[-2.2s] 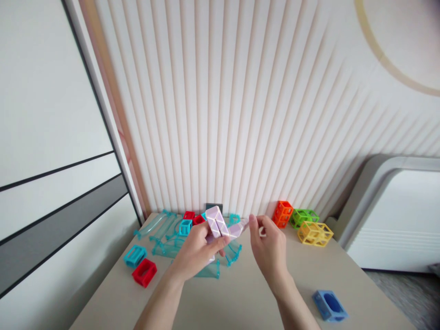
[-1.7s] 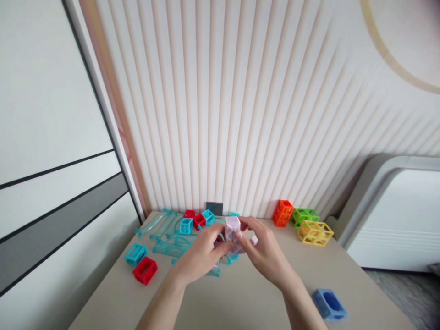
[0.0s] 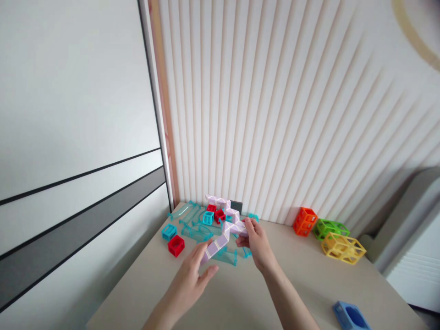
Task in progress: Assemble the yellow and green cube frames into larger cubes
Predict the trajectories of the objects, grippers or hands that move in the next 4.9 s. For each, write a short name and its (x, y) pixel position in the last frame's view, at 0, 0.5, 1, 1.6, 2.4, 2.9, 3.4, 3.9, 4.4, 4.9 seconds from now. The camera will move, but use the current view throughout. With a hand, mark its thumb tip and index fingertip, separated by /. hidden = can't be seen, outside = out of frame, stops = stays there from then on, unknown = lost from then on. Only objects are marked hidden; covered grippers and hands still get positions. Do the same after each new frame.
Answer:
lilac snake twist puzzle: (230, 225) (237, 235) (215, 245) (216, 219) (218, 225) stops
yellow cube frame: (333, 246) (333, 246) (333, 246) (333, 246) (329, 247) (270, 252) (221, 298) (205, 293) (174, 280) (175, 278)
yellow cube frame: (338, 239) (338, 239) (338, 239) (338, 239) (334, 239) (275, 244) (223, 273) (199, 264) (172, 262) (179, 266)
yellow cube frame: (349, 254) (349, 254) (349, 254) (349, 254) (340, 252) (285, 247) (236, 303) (241, 299) (249, 272) (247, 273)
yellow cube frame: (355, 247) (355, 247) (355, 247) (355, 247) (346, 244) (288, 237) (242, 279) (250, 275) (250, 253) (248, 256)
left hand: (212, 261)/(212, 242) (223, 269)/(222, 257) (223, 286)/(228, 293) (209, 234)/(209, 233) (208, 241)/(211, 235) (229, 271)/(231, 244) (216, 283)/(215, 263) (194, 269)/(196, 255) (171, 265)/(167, 256) (176, 274)/(173, 260)
right hand: (244, 215)/(241, 223) (225, 246)/(223, 245) (219, 254)/(211, 271) (214, 222)/(213, 236) (333, 242)/(346, 238) (284, 253)/(288, 230) (233, 286)/(232, 262) (244, 270)/(244, 262) (245, 253)/(246, 246) (247, 262)/(247, 242)

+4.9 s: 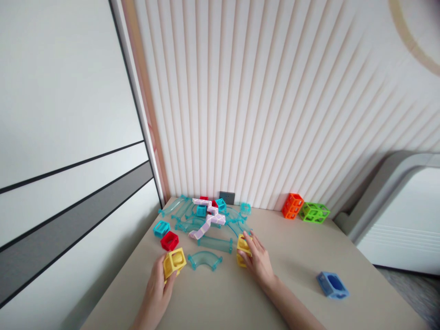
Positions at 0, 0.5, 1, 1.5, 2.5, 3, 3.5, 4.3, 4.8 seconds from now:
yellow cube frame: (172, 272) (178, 277) (181, 276) (185, 267) stops
yellow cube frame: (175, 261) (177, 263) (181, 263) (175, 233) (183, 205) stops
yellow cube frame: (243, 244) (244, 244) (243, 246) (240, 251) (234, 207) stops
periwinkle blue cube frame: (333, 285) (333, 285) (333, 285) (333, 285) (333, 285) (333, 285) (297, 260) (231, 211) (231, 211)
left hand: (173, 269)/(168, 256) (171, 270)/(172, 255) (171, 274)/(178, 260) (176, 238)/(171, 227) (186, 208)/(178, 199) (188, 230)/(189, 220) (189, 275)/(193, 255) (189, 268)/(192, 252) (187, 268)/(190, 252)
right hand: (242, 249)/(242, 231) (242, 250)/(237, 237) (240, 252)/(233, 243) (235, 263)/(230, 249) (235, 206)/(238, 199) (286, 252)/(284, 239) (292, 255)/(287, 245) (268, 195)/(268, 190) (288, 202)/(297, 195)

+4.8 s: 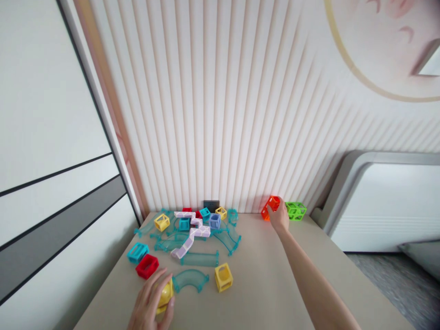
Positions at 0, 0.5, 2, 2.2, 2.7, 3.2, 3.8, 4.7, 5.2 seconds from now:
orange cube frame: (266, 214) (195, 288) (126, 292) stops
orange cube frame: (270, 208) (205, 270) (183, 274) (171, 239) (172, 230) (169, 231) (165, 232) stops
orange cube frame: (274, 203) (216, 251) (191, 273) (209, 244) stops
green cube frame: (291, 212) (291, 212) (291, 212) (291, 212) (291, 212) (288, 211) (228, 211) (199, 206) (181, 216)
green cube frame: (292, 205) (292, 205) (292, 205) (292, 205) (292, 205) (291, 205) (236, 201) (197, 222) hidden
green cube frame: (299, 214) (299, 214) (299, 214) (299, 214) (299, 214) (276, 217) (239, 221) (226, 216) (219, 214)
green cube frame: (301, 207) (301, 207) (301, 207) (301, 207) (301, 207) (302, 207) (247, 209) (231, 223) (223, 231)
left hand: (168, 296)/(170, 277) (201, 284)/(195, 251) (179, 278)/(189, 256) (169, 245)/(169, 231) (171, 233)/(173, 222) (168, 232)/(169, 224) (212, 223)/(220, 221) (196, 209)/(196, 205) (178, 218)/(183, 214)
right hand: (269, 205)/(277, 197) (214, 268)/(215, 234) (195, 272)/(180, 256) (208, 251)/(202, 235) (216, 245)/(213, 238) (287, 211)/(288, 208) (251, 207)/(249, 206) unknown

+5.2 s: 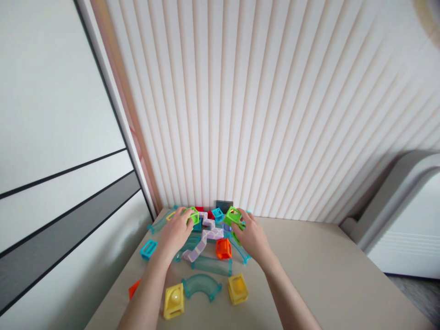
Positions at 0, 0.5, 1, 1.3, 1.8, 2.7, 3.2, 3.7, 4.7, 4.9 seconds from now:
yellow cube frame: (174, 301) (174, 301) (174, 301) (174, 301) (174, 301) (174, 301) (173, 300) (173, 286) stops
yellow cube frame: (238, 289) (238, 289) (238, 289) (238, 289) (238, 289) (238, 289) (235, 283) stops
orange cube frame: (134, 291) (134, 291) (134, 291) (134, 291) (134, 291) (134, 291) (137, 288) (141, 277) (147, 278) (147, 278)
green cube frame: (193, 216) (199, 226) (193, 230) (190, 228) stops
green cube frame: hidden hidden hidden hidden hidden (184, 257) (178, 272) (177, 263) stops
green cube frame: (234, 217) (241, 242) (239, 242) (238, 245) (237, 261) (209, 267) stops
green cube frame: (238, 237) (253, 255) (252, 251) (251, 251) (249, 245) (240, 255) (236, 260) (233, 260) (233, 256) (233, 256)
left hand: (190, 219)/(195, 214) (194, 224)/(201, 216) (191, 230)/(196, 221) (190, 229)/(192, 229) (194, 233)/(195, 235) (192, 252)/(195, 247) (171, 304)/(171, 271) (173, 285)/(173, 259) outside/(247, 320) outside/(249, 328)
right hand: (235, 223)/(236, 209) (244, 242)/(240, 235) (245, 243)/(242, 232) (245, 244)/(239, 235) (241, 238)/(238, 228) (219, 276)/(210, 260) (232, 291)/(225, 267) (232, 289)/(227, 267) outside/(233, 299) outside/(230, 309)

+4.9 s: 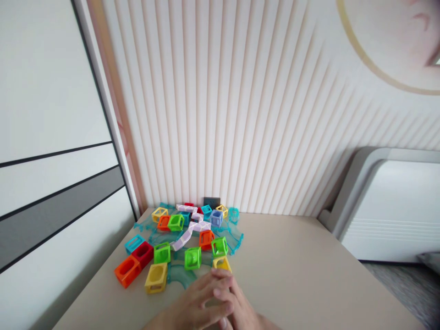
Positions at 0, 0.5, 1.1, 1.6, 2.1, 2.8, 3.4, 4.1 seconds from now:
yellow cube frame: (221, 265) (221, 265) (221, 265) (221, 265) (221, 271) (220, 281) (218, 285) (215, 274)
left hand: (219, 326)/(231, 306) (222, 320)/(232, 296) (217, 315)/(234, 296) (214, 291)/(226, 268) (215, 292)/(226, 271) (214, 298)/(223, 293) (219, 282)/(217, 273) (213, 272)/(219, 266)
right hand: (218, 323)/(214, 290) (218, 319)/(215, 282) (222, 309)/(216, 283) (234, 278)/(224, 261) (231, 262)/(223, 250) (229, 262)/(221, 249) (232, 277)/(222, 261) (228, 285)/(220, 265)

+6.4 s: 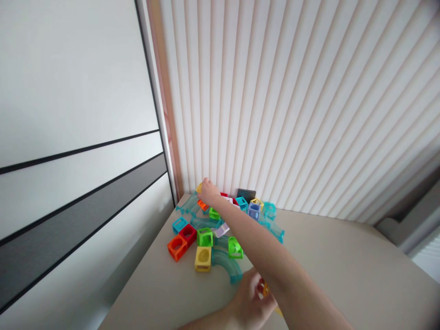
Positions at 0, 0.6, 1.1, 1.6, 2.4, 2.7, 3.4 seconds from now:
yellow cube frame: hidden (204, 186) (271, 221) (284, 255) (282, 262) (286, 256) (286, 267)
yellow cube frame: (268, 294) (278, 298) (269, 280) (253, 253) (256, 250) (250, 247) (258, 254)
left hand: (293, 299)/(284, 289) (285, 292)/(283, 288) (272, 271)/(269, 264) (255, 251)/(252, 238) (263, 259)/(250, 234) (254, 252)/(248, 237) (264, 261)/(251, 239)

